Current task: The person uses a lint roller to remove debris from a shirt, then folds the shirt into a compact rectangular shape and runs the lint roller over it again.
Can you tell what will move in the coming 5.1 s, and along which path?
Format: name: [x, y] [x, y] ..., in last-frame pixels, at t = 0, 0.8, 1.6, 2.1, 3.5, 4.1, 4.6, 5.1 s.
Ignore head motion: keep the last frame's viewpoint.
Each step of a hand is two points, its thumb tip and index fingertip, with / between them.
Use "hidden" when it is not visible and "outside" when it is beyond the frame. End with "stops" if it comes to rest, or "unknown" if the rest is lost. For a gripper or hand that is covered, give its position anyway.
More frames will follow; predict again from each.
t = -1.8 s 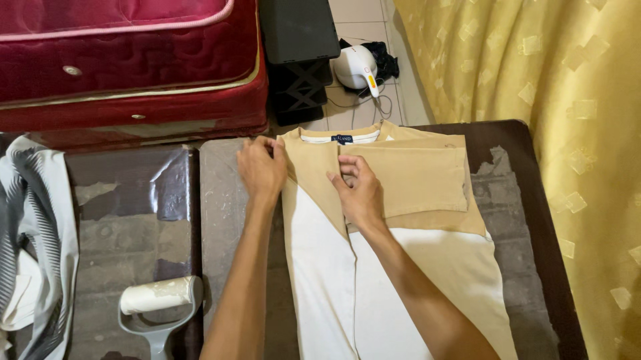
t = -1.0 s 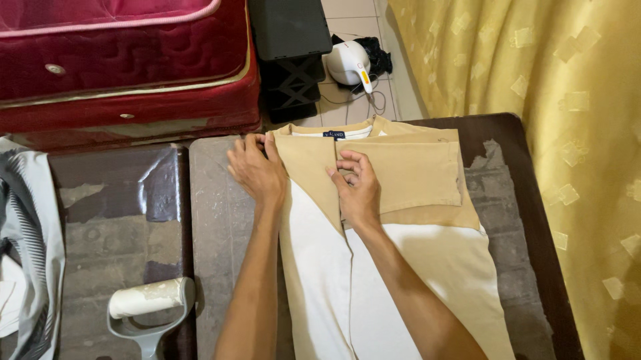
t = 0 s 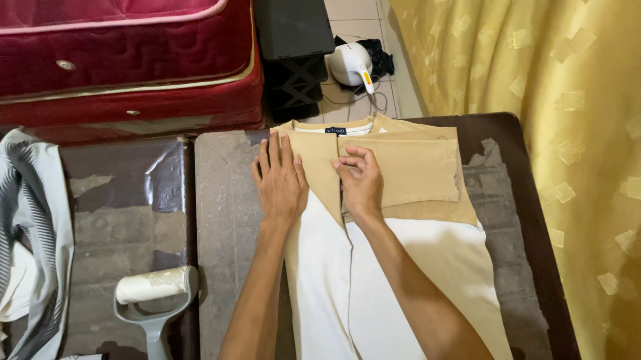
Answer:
tan and white shirt: [381, 258] [385, 261] [394, 273] [400, 280] [413, 315] [415, 326] [414, 333] [416, 338]
left hand: [297, 158]/[283, 135] [331, 223]/[321, 191] [311, 283]/[297, 252] [341, 326]/[324, 286] outside outside outside outside
right hand: [334, 163]/[348, 151] [342, 194]/[353, 180] [341, 236]/[352, 231] [344, 259]/[364, 245] outside outside outside outside

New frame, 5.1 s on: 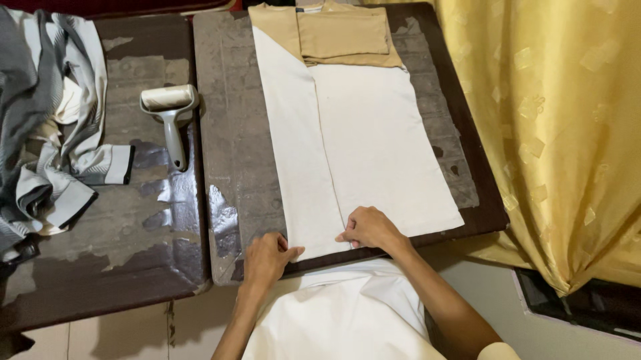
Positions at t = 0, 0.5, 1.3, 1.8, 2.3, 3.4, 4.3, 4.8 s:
tan and white shirt: [349, 118] [352, 118] [352, 118] [357, 108] [354, 105] [343, 93] [319, 90] [316, 93]
left hand: [302, 250]/[286, 256] [306, 220]/[292, 228] [368, 107]/[359, 109] [391, 37]/[385, 34] [384, 31]/[377, 30] [356, 24]/[356, 12] [325, 34]/[323, 21] [321, 36]/[317, 25]
right hand: [341, 240]/[357, 241] [348, 218]/[361, 221] [410, 120]/[419, 121] [408, 104]/[416, 107] [410, 98]/[418, 102] [383, 106]/[388, 94] [341, 113]/[343, 101] [330, 120]/[330, 109]

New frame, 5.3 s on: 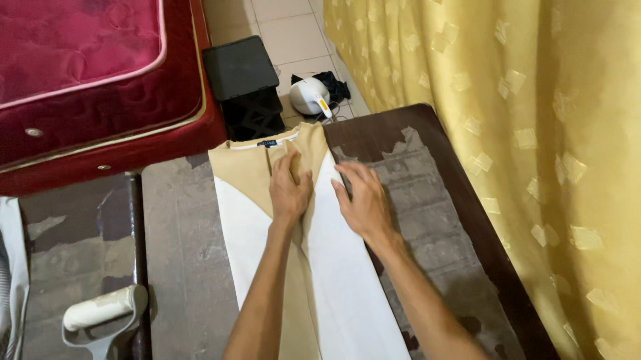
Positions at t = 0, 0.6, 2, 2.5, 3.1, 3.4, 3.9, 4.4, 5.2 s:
tan and white shirt: [298, 258] [295, 243] [296, 245] [296, 245] [298, 249] [298, 254] [307, 275] [310, 296] [312, 298]
left hand: [308, 172]/[295, 152] [306, 172]/[292, 153] [297, 166]/[282, 152] [290, 181]/[272, 158] [292, 181]/[275, 167] [286, 180]/[276, 167] [313, 241]/[294, 228] [304, 257]/[293, 249] [294, 231]/[282, 227]
right hand: [335, 182]/[337, 168] [311, 172]/[312, 148] [301, 165]/[304, 137] [300, 162]/[304, 135] [341, 213]/[345, 198] [347, 262]/[352, 240] [381, 351]/[388, 320] outside outside

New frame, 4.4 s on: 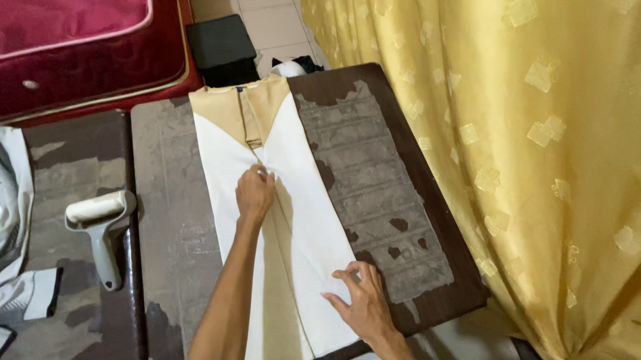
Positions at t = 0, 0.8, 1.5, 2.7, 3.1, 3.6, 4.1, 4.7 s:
left hand: [272, 175]/[263, 170] [265, 154]/[255, 151] [271, 165]/[254, 154] [283, 266]/[280, 272] [299, 285]/[297, 289] [302, 281]/[297, 290] [303, 288]/[282, 281] [307, 311]/[299, 293]
right hand: [327, 297]/[335, 274] [319, 293]/[320, 285] [335, 283]/[332, 270] [351, 298]/[359, 292] [353, 297]/[361, 296] [351, 295]/[360, 294] [352, 294]/[360, 293] [355, 288]/[361, 287]

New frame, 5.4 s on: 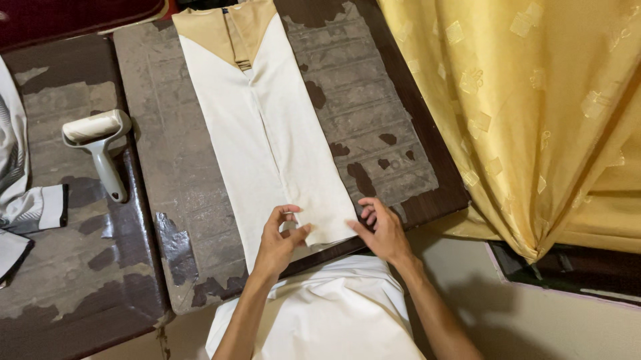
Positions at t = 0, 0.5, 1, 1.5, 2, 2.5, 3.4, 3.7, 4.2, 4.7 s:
left hand: [309, 228]/[300, 212] [315, 211]/[305, 197] [310, 209]/[302, 196] [310, 209]/[303, 196] [309, 211]/[303, 198] [305, 238]/[299, 226] [278, 177]/[271, 174] [278, 148]/[271, 151] [273, 142]/[268, 143] [276, 144]/[266, 140]
right hand: [345, 226]/[361, 201] [339, 237]/[357, 200] [331, 241]/[355, 202] [348, 232]/[358, 201] [347, 236]/[358, 207] [362, 237]/[356, 224] [329, 199]/[332, 180] [316, 200]/[330, 168] [313, 202]/[327, 169] [305, 200]/[316, 177]

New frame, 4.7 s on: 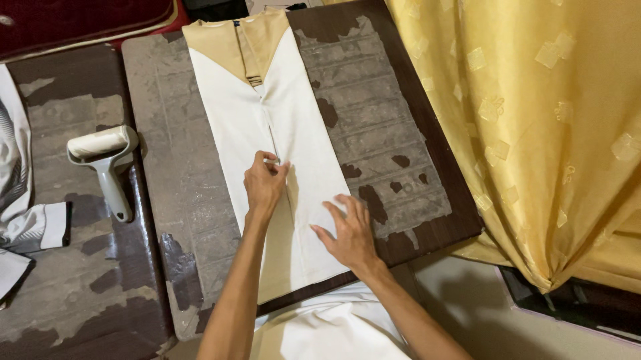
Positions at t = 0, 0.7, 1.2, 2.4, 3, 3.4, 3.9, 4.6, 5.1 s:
left hand: [284, 166]/[274, 161] [280, 153]/[269, 146] [270, 102]/[261, 101] [294, 127]/[280, 105] [273, 94]/[263, 95] [271, 93]/[263, 94] [273, 93]/[264, 85] [294, 122]/[277, 99] [229, 170]/[208, 154]
right hand: [314, 228]/[326, 203] [297, 224]/[300, 213] [292, 203]/[295, 194] [308, 171]/[316, 145] stops

